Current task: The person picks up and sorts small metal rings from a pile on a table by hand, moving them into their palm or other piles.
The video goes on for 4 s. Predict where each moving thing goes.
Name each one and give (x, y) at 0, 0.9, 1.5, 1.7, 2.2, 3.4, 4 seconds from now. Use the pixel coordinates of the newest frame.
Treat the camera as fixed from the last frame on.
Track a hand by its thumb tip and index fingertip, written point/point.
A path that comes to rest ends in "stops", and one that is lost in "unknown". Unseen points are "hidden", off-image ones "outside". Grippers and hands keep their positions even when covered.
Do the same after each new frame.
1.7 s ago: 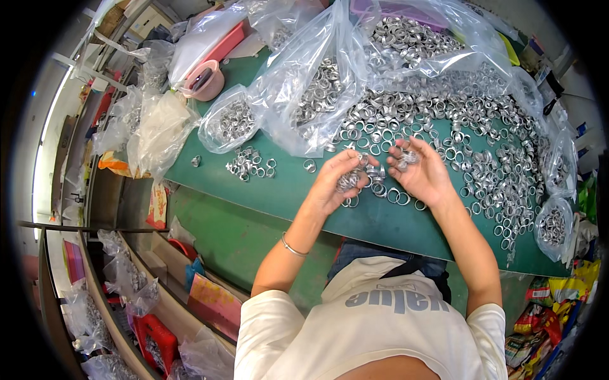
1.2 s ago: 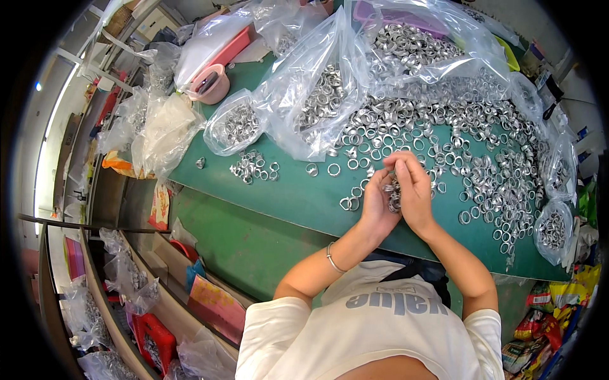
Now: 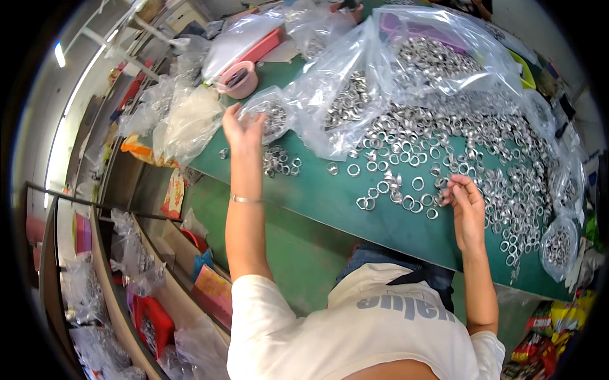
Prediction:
left hand: (232, 104)/(238, 105) (408, 189)/(410, 173) (428, 231)/(442, 216) (422, 206)/(430, 195) (435, 179)/(441, 173) (437, 243)/(451, 230) (439, 256)/(453, 236)
right hand: (455, 187)/(450, 178) (455, 188)/(465, 166) (456, 214)/(461, 206) (461, 219)/(467, 212) (461, 227)/(468, 216) (481, 213)/(483, 208) (460, 238)/(463, 232)

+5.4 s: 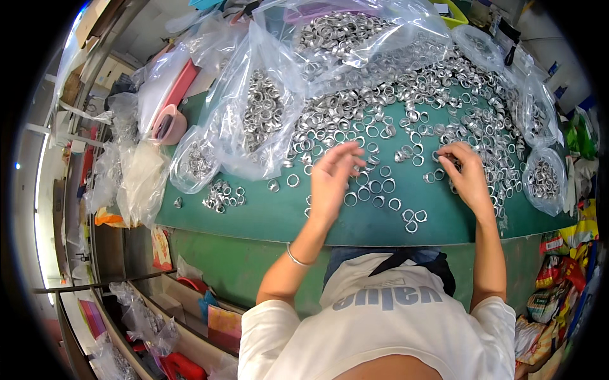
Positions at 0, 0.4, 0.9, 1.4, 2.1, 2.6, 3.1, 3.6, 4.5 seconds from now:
small bunch of silver rings: (412, 219) (412, 219) (412, 219) (412, 219) (407, 218) (389, 230) (378, 264) (351, 260) (317, 223)
left hand: (350, 156)/(354, 143) (393, 174)/(393, 154) (283, 110)/(285, 102) (385, 193)/(389, 174) (378, 221)/(383, 203) (380, 248)/(399, 254) (388, 250)/(396, 251) (356, 241)/(363, 244) (311, 217)/(321, 215)
right hand: (443, 158)/(442, 152) (409, 164)/(407, 147) (415, 164)/(417, 149) (424, 171)/(425, 155) (411, 233)/(407, 201) (392, 247)/(385, 223) (389, 230)/(382, 215) (339, 223)/(325, 209) (382, 200)/(381, 177)

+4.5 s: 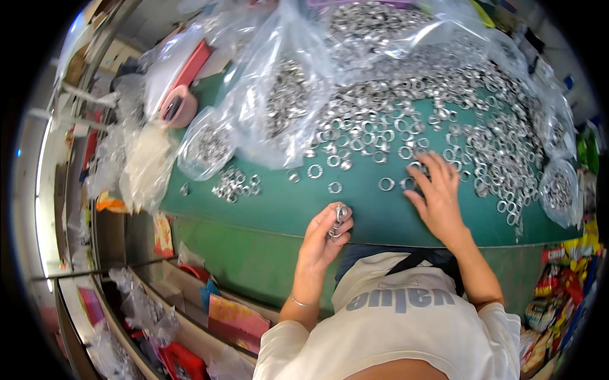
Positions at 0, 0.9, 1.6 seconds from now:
small bunch of silver rings: (339, 219) (530, 186) hidden
left hand: (333, 212)/(344, 210) (391, 200)/(401, 194) (406, 190)/(411, 169)
right hand: (405, 198)/(407, 173) (541, 189)/(532, 175) (427, 184)/(442, 161)

